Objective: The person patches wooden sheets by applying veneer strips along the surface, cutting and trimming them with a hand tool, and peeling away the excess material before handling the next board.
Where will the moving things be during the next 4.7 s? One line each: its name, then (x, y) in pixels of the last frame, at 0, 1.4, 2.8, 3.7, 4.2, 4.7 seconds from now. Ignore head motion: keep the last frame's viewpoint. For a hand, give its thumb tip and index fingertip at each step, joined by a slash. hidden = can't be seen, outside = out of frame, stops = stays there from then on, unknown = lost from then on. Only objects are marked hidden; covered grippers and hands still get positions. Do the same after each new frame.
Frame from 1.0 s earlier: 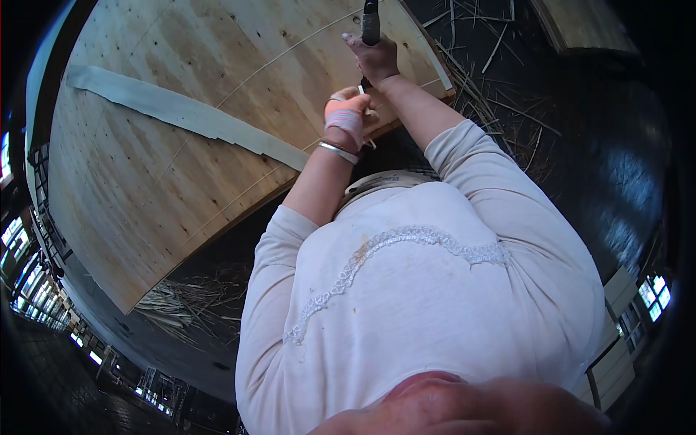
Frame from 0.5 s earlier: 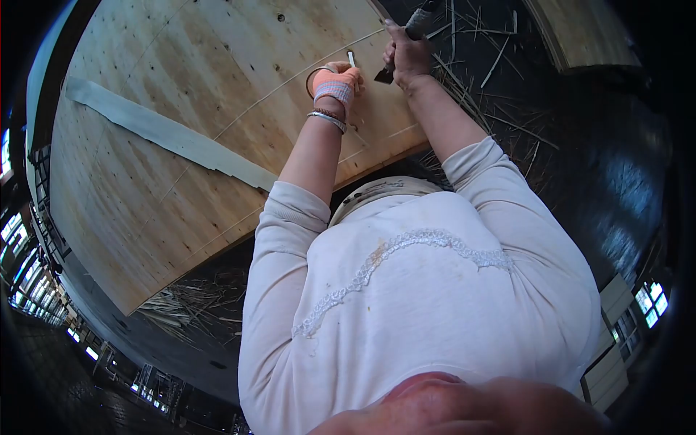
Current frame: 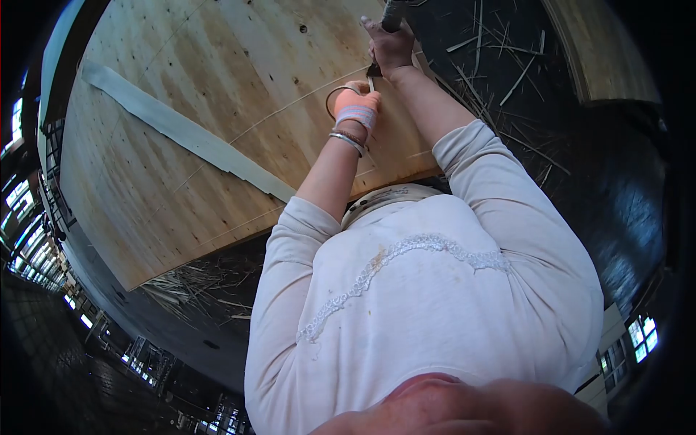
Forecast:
dark scraper knife with wrapped handle: (389, 24) (359, 144) (376, 59) (345, 170) (327, 160) (226, 216)
long pale veneer strip: (183, 133) (183, 133) (183, 133) (183, 133) (183, 133) (180, 186)
thin ring-shaped tape roll: (344, 103) hidden (318, 82) (251, 134) (225, 159) (204, 283)
short narrow veneer sliver: (372, 90) (238, 152) (238, 152) (238, 152) (208, 235) (199, 275)
left hand: (371, 93)/(366, 87) (362, 169)/(350, 158) (353, 95)/(337, 92) (229, 149)/(233, 144) (242, 157)/(234, 158) (205, 272)/(204, 268)
right hand: (363, 20)/(372, 33) (351, 161)/(357, 152) (369, 79)/(380, 73) (350, 190)/(356, 182) (315, 177)/(327, 170) (226, 227)/(227, 219)

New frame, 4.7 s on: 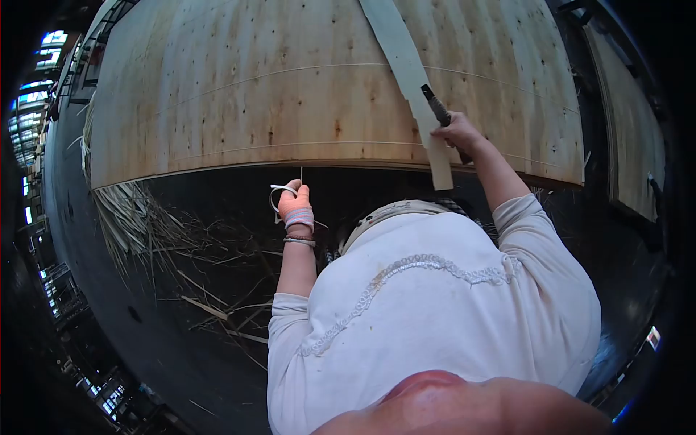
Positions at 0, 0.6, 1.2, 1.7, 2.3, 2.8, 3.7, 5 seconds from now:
dark scraper knife with wrapped handle: (445, 121) (264, 86) (312, 28) (318, 12) (294, 21) (297, 15) (311, 31) (327, 5)
long pale veneer strip: (405, 60) (253, 43) (228, 19) stops
thin ring-shaped tape roll: (285, 200) (211, 149) (199, 93) (197, 91) (230, 29) (280, 8) (269, 32) (288, 9)
short narrow veneer sliver: (301, 177) (225, 130) hidden hidden (209, 79) stops
curled strip of tape scrap: hidden hidden hidden hidden hidden hidden (249, 34) (257, 18)
left hand: (307, 182)/(301, 178) (228, 133)/(226, 134) (211, 87)/(207, 86) (212, 84)/(210, 85) (247, 27)/(247, 19) (296, 11)/(298, 2) (283, 37)/(286, 26) (307, 9)/(305, 10)
right hand: (431, 132)/(436, 126) (250, 95)/(256, 88) (297, 36)/(317, 31) (305, 7)/(320, 13) (287, 21)/(295, 23) (290, 18)/(299, 19) (302, 31)/(310, 34) outside

